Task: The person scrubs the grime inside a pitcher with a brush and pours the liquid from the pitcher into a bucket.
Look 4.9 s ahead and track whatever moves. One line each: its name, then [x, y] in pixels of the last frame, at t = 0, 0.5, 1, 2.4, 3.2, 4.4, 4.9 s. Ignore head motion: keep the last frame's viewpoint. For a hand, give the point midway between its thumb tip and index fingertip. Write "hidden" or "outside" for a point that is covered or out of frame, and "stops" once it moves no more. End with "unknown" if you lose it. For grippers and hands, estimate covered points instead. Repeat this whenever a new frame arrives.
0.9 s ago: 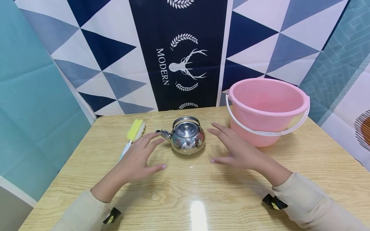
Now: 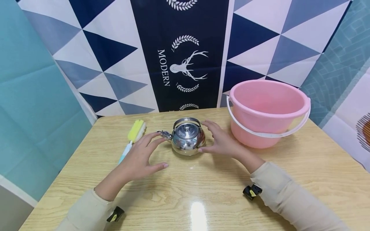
left hand: [173, 151] [173, 148] [173, 148] [180, 144] [190, 134] [195, 127] [195, 129]

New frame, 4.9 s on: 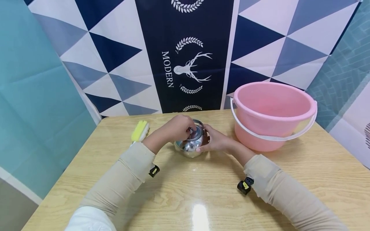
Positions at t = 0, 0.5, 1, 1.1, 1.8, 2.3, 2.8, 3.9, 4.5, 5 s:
round steel teapot lid: [193, 133] [192, 132] [191, 131] [191, 130] [188, 128] [186, 131] [182, 133] [175, 144] [171, 151] [170, 157]
left hand: [198, 131] [197, 131] [198, 128] [197, 127] [195, 127] [191, 130] [187, 133] [178, 143] [174, 151] [172, 156]

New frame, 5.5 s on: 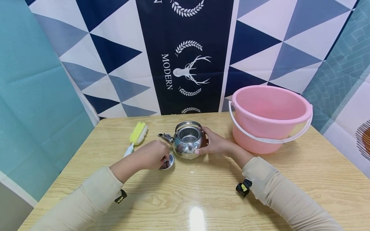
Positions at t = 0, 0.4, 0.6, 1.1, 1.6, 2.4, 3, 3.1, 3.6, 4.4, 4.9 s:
left hand: [167, 160] [166, 160] [164, 160] [163, 161] [165, 161] [179, 160] [189, 153] [190, 151] [196, 146] [195, 146] [192, 141]

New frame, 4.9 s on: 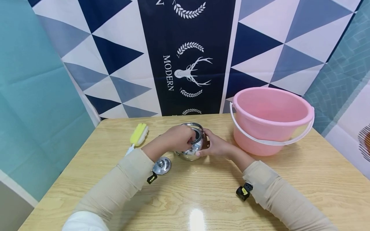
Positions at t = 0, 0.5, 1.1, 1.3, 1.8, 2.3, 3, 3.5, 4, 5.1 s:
perforated steel strainer basket: [194, 135] [193, 133] [192, 131] [191, 131] [187, 131] [183, 135] [179, 149] [180, 159] [182, 167] [181, 170]
left hand: [193, 143] [192, 142] [191, 140] [191, 139] [187, 141] [184, 145] [178, 159] [176, 169] [179, 176] [178, 178]

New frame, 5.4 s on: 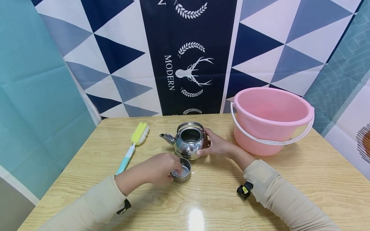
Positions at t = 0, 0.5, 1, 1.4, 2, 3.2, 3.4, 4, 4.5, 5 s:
yellow sponge brush with teal handle: [128, 156] [128, 156] [128, 156] [128, 156] [127, 156] [132, 143] [132, 137] [131, 124] [137, 116] [142, 102]
left hand: [179, 176] [174, 171] [156, 169] [138, 167] [134, 165] [141, 147] [142, 140] [136, 116] [136, 100] [142, 85]

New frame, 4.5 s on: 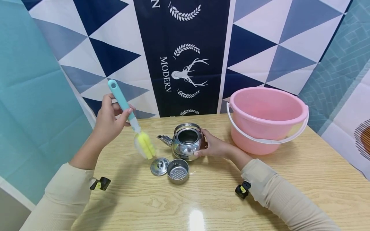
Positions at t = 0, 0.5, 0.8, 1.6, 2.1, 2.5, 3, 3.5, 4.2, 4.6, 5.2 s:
yellow sponge brush with teal handle: [131, 117] [135, 104] [144, 99] [166, 93] [181, 104] [182, 110] [183, 115] [183, 114] [186, 116] [179, 116] [180, 114]
left hand: [132, 103] [137, 87] [146, 81] [170, 76] [189, 92] [190, 99] [191, 109] [190, 108] [193, 110] [188, 111] [188, 108]

